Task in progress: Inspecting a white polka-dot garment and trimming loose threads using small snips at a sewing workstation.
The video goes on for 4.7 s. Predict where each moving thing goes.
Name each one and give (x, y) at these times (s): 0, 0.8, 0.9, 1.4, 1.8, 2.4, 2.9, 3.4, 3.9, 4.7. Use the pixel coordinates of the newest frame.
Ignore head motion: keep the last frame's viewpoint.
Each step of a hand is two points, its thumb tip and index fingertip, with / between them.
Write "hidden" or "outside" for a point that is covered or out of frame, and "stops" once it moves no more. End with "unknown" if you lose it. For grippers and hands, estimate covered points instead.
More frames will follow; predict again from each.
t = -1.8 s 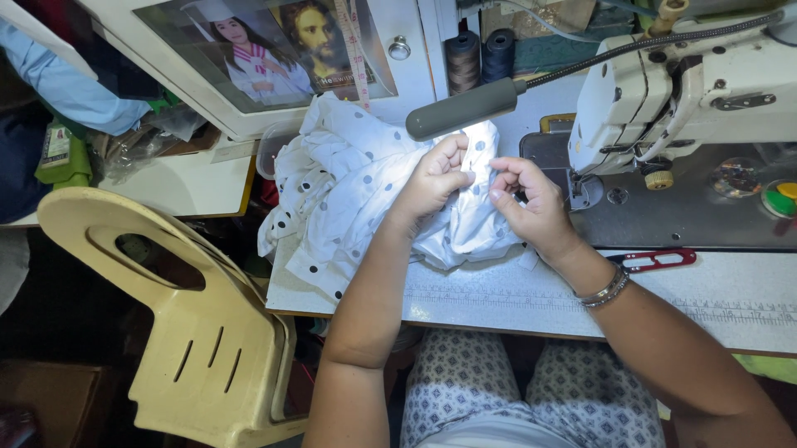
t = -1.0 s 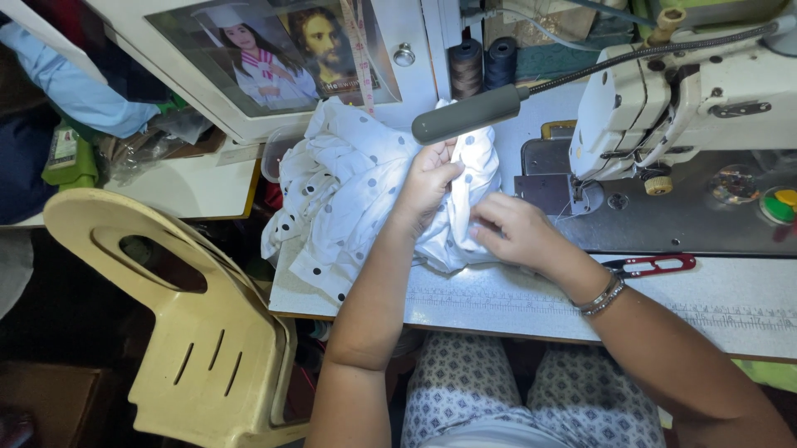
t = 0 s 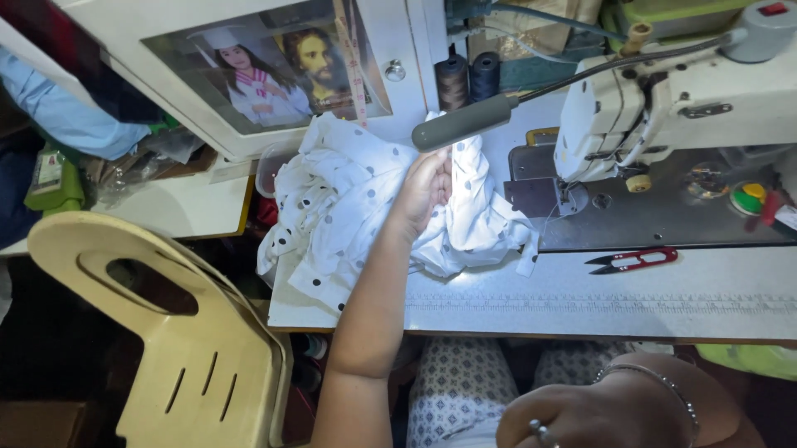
white polka-dot garment: (380, 209) (369, 233) (368, 240) (376, 246) (392, 254) (380, 228) (382, 225) (387, 223) stops
red thread snips: (635, 260) (635, 260) (635, 260) (635, 260) (628, 280) (560, 309) (554, 275) (533, 274) (523, 277) (626, 254)
left hand: (446, 147)/(461, 150) (405, 297)/(422, 273) (388, 301)/(413, 280) (398, 287)/(428, 249) (492, 294)/(510, 281) (501, 269)/(507, 246) (496, 240)/(500, 239) (498, 230)/(502, 235) (502, 237)/(502, 241) (486, 235)/(495, 212)

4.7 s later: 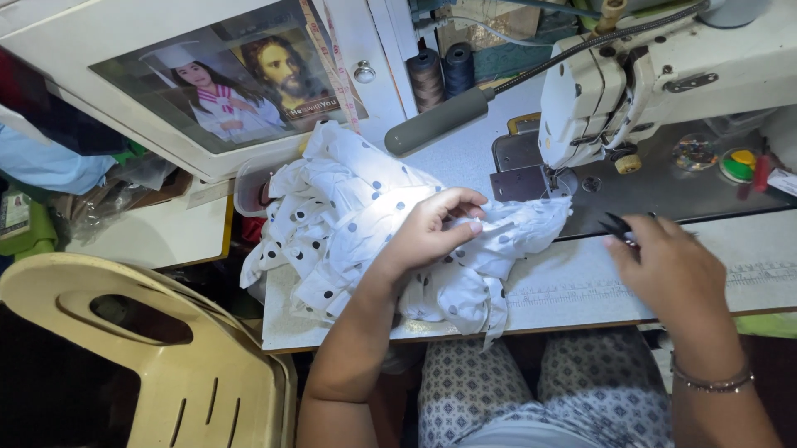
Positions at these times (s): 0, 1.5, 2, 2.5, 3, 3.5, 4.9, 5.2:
white polka-dot garment: (377, 224) outside outside (477, 339) (498, 309) (498, 305) (500, 315) (472, 366)
red thread snips: (621, 229) (672, 238) stops
right hand: (610, 241)/(625, 227) outside outside (591, 306)/(577, 308) (575, 270)/(580, 237) (587, 269)/(589, 242) (578, 226)/(575, 231) (536, 316)/(527, 311)

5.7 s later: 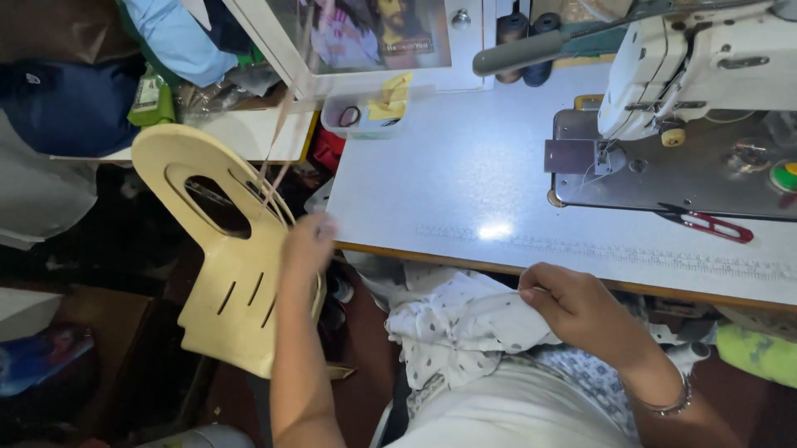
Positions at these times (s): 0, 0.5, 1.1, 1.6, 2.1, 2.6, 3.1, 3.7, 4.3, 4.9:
white polka-dot garment: (461, 324) (452, 316) (445, 208) (438, 195) (455, 195) (452, 195) (450, 195) (455, 189) (454, 191) (454, 196)
pink measuring tape: (286, 112) (388, 18) stops
left hand: (341, 229)/(337, 217) (425, 308)/(410, 284) (411, 89)/(406, 69) (550, 173)/(562, 151) (572, 141)/(573, 131) (564, 148)/(571, 144) (567, 153)/(571, 148) (569, 157)/(599, 154) (581, 150)/(604, 158) (573, 147)/(575, 151)
right hand: (529, 290)/(523, 297) (494, 291)/(492, 296) (599, 198)/(598, 199) (613, 199)/(624, 191) (611, 200)/(612, 193) (610, 196)/(600, 180) (621, 165)/(646, 171) (634, 170)/(630, 171) (648, 174)/(630, 164) (609, 206)/(606, 192)

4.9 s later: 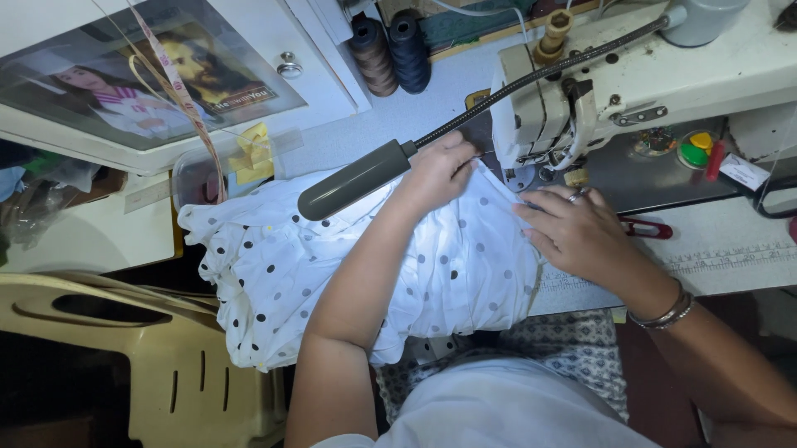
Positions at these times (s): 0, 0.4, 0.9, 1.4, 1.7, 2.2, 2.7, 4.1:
white polka-dot garment: (361, 261) (360, 263) (361, 260) (355, 264) (350, 273) (338, 269) (357, 254) (359, 255)
left hand: (473, 162)/(477, 165) (471, 159)/(472, 153) (483, 202)/(494, 179) (472, 189)/(486, 146) (455, 172)/(460, 168) (442, 165)/(450, 150) (485, 185)/(479, 169) (491, 189)/(494, 171)
right hand: (526, 236)/(519, 215) (522, 233)/(513, 206) (522, 233)/(516, 202) (511, 232)/(508, 210) (492, 235)/(503, 211) (483, 246)/(480, 223) (525, 236)/(516, 211) (520, 224)/(516, 199)

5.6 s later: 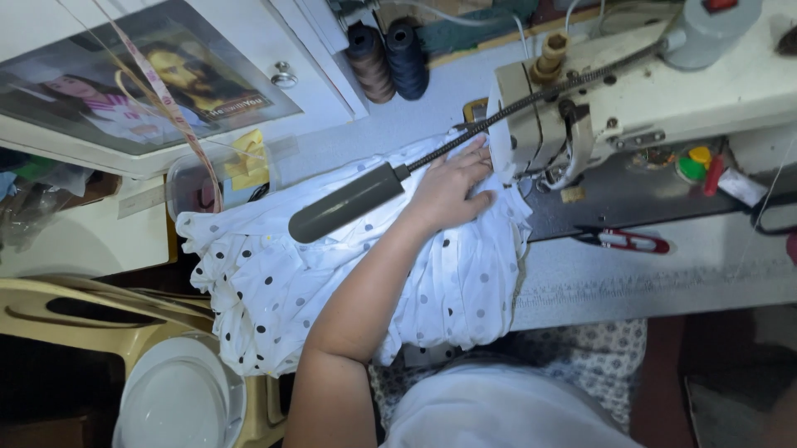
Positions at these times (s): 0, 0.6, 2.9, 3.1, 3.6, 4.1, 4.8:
white polka-dot garment: (355, 261) (352, 264) (356, 256) (357, 255) (352, 276) (369, 274) (373, 277)
left hand: (493, 195)/(494, 175) (490, 201)/(491, 191) (496, 200)/(492, 179) (496, 197)/(492, 178) (486, 234)/(490, 217) (487, 364)/(464, 340) (361, 231)/(359, 214)
right hand: (731, 299)/(721, 273) (530, 221)/(516, 208) (785, 214)/(766, 184) (701, 235)/(687, 208) (529, 273)/(519, 255) (531, 277)/(518, 257) (524, 276)/(521, 249)

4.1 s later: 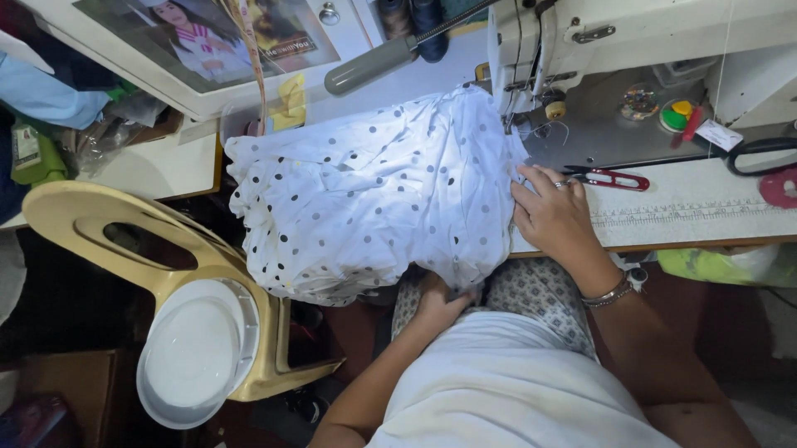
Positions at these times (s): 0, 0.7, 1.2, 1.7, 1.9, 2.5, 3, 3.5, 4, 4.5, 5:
white polka-dot garment: (380, 199) (382, 188) (369, 184) (368, 181) (371, 183) (371, 180) (378, 177) (374, 170) (377, 186) (371, 188) (373, 181)
left hand: (478, 291)/(459, 274) (375, 141)/(375, 126) (475, 189)/(482, 172) (482, 201)/(477, 198) (485, 201)/(480, 201) (435, 215)/(442, 176) (297, 137)/(308, 137) (316, 149)/(311, 114) (491, 178)/(506, 172) (480, 173)/(470, 168) (484, 198)/(488, 191)
right hand: (521, 207)/(511, 191) (514, 205)/(514, 182) (513, 196)/(507, 183) (505, 190)/(499, 177) (501, 193)/(487, 183) (500, 186)/(489, 182) (501, 223)/(496, 222) (508, 228)/(500, 219) (514, 229)/(502, 217) (519, 227)/(506, 218) (515, 233)/(509, 227)

